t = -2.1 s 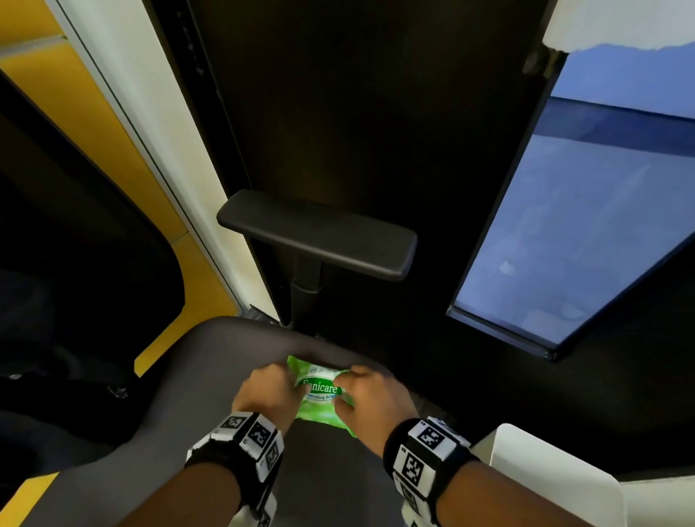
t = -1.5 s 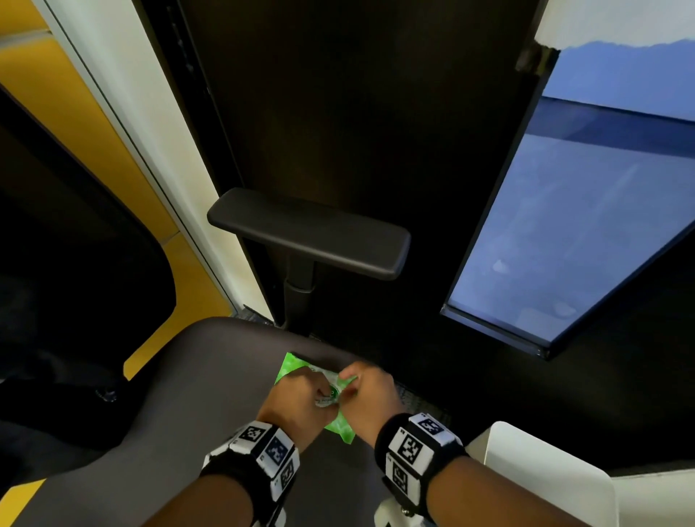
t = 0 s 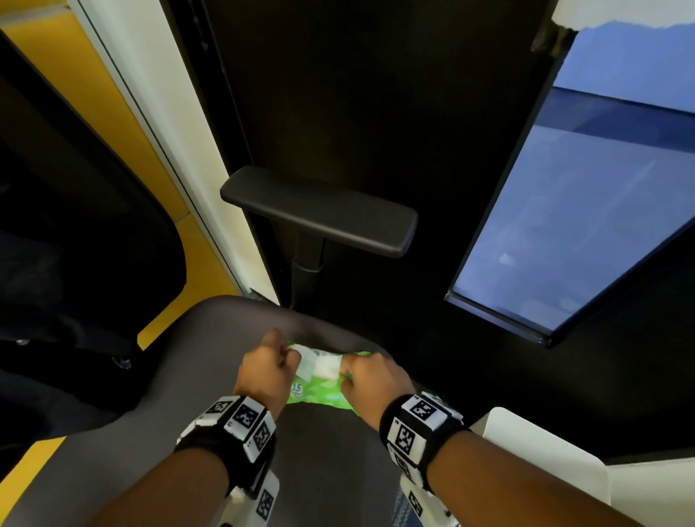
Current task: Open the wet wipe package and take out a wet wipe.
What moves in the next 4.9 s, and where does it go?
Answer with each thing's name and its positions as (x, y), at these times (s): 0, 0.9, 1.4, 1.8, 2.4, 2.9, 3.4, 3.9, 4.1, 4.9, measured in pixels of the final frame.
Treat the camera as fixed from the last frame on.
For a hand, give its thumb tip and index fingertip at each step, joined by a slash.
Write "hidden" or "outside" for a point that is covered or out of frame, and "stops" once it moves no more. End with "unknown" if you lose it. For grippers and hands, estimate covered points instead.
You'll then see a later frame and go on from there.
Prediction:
green wet wipe package: (321, 379) (305, 380) (310, 379) (313, 381) (319, 383) (326, 386) (338, 392) (333, 392) (328, 397) (324, 401)
white wet wipe: (326, 366) (326, 366) (301, 355) (308, 354) (316, 355) (323, 354) (337, 365) (336, 363) (336, 355) (329, 351)
left hand: (291, 351)/(285, 351) (287, 356)/(281, 359) (292, 355)/(287, 357) (300, 358)/(292, 361) (327, 401)/(327, 346) (328, 399)/(328, 348) (326, 377)/(339, 360) (327, 370)/(329, 374) (323, 367)/(328, 368) (316, 341)/(307, 362)
right hand: (348, 374)/(346, 369) (325, 369)/(325, 368) (320, 364)/(328, 351) (324, 367)/(331, 356) (325, 370)/(332, 358) (335, 369)/(341, 365) (338, 367)/(344, 368) (343, 383)/(334, 372) (321, 375)/(334, 376) (330, 376)/(340, 379)

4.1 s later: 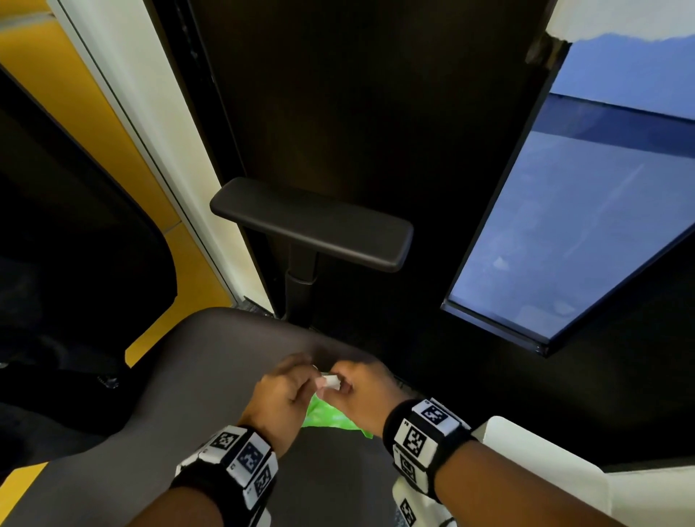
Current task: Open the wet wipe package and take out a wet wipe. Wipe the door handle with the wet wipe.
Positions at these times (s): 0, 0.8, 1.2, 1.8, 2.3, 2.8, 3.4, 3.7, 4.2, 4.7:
green wet wipe package: (324, 412) (320, 415) (311, 411) (321, 417) (328, 384) stops
white wet wipe: (330, 381) (318, 379) (302, 357) (319, 375) (371, 405) (549, 385) hidden hidden hidden hidden
left hand: (318, 382)/(323, 383) (311, 357)/(301, 378) (273, 332)/(273, 356) (300, 349)/(300, 369) (348, 381)/(359, 393) (512, 347)/(504, 374) unknown
right hand: (316, 391)/(330, 392) (326, 391)/(336, 393) (328, 394)/(335, 397) (352, 395)/(340, 396) (401, 398)/(390, 364) (515, 380)/(500, 315) unknown

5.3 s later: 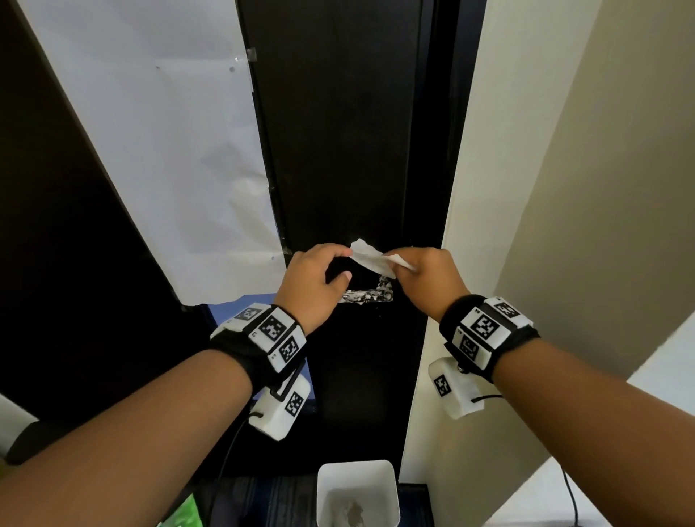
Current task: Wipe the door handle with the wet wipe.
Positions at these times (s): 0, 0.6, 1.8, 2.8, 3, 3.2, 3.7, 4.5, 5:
white wet wipe: (375, 259) (383, 270) (385, 286) (387, 280) (386, 283) (380, 284) (373, 289) (357, 300) (352, 298)
left hand: (348, 271)/(352, 249) (375, 271)/(379, 270) (366, 272)/(376, 277) (377, 260)/(382, 264) (371, 266)/(378, 271) (365, 267)/(369, 273) (358, 280)/(363, 284) (348, 279)/(355, 280) (345, 279)/(351, 281)
right hand: (396, 260)/(385, 266) (393, 282)/(375, 277) (392, 285)/(395, 307) (397, 275)/(394, 291) (390, 283)/(393, 305) (387, 286)/(388, 305) (380, 294)/(372, 308) (389, 311)/(376, 305) (383, 321)/(368, 304)

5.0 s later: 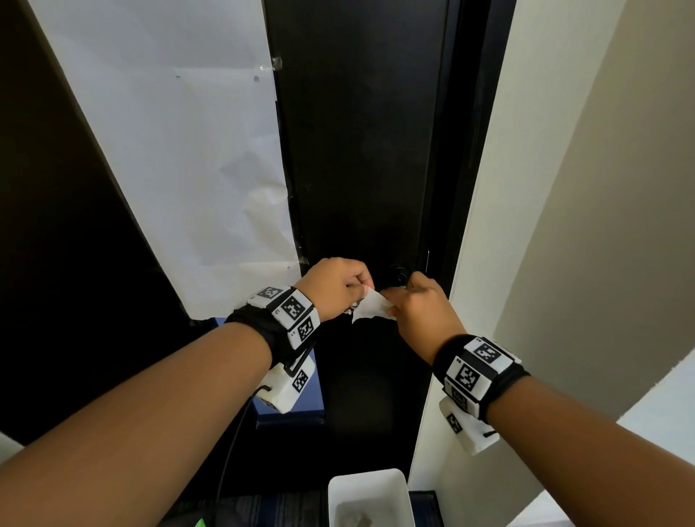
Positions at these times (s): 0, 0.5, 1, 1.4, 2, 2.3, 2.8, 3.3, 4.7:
white wet wipe: (374, 305) (360, 306) (344, 308) (333, 310) (316, 312) (309, 312) (295, 307) (379, 284) (411, 292)
left hand: (367, 287)/(373, 289) (354, 284)/(360, 287) (336, 285)/(340, 288) (323, 287)/(331, 290) (304, 290)/(310, 294) (298, 290)/(304, 296) (283, 281)/(290, 285) (324, 272)/(334, 269) (359, 255)/(346, 228)
right hand: (405, 327)/(389, 312) (385, 320)/(376, 313) (370, 320)/(362, 316) (361, 317)/(352, 312) (343, 317)/(335, 315) (330, 313)/(321, 303) (310, 305)/(305, 300) (393, 275)/(389, 277) (412, 312)/(411, 293)

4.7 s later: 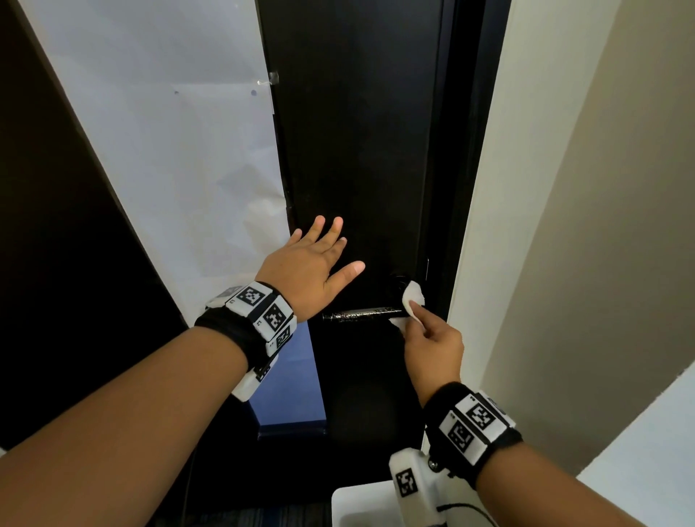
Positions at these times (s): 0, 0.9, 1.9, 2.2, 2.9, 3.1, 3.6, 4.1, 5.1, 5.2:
white wet wipe: (412, 301) (368, 323) (388, 296) (338, 304) (410, 268) (396, 275) (404, 299) (394, 324) (381, 323) (396, 319)
right hand: (413, 322)/(411, 302) (364, 333)/(368, 314) (393, 334)/(389, 305) (341, 359)/(337, 323) (434, 261)/(417, 263) (415, 271)/(408, 272) (414, 308)/(399, 302) (405, 323)/(396, 316) (404, 319)/(385, 310) (413, 313)/(402, 301)

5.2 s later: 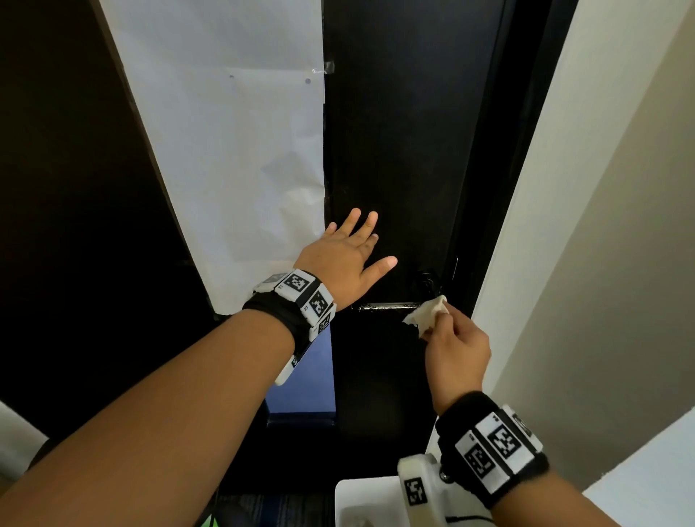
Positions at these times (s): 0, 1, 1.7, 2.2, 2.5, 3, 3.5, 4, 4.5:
white wet wipe: (426, 314) (429, 292) (403, 314) (358, 317) (343, 324) (429, 280) (433, 305) (384, 312) (355, 312)
right hand: (444, 310)/(433, 297) (445, 284)/(434, 276) (404, 313)/(394, 300) (360, 314)/(350, 294) (348, 320)/(338, 315) (433, 274)/(438, 289) (436, 295)/(432, 307) (387, 311)/(380, 318) (363, 310)/(355, 320)

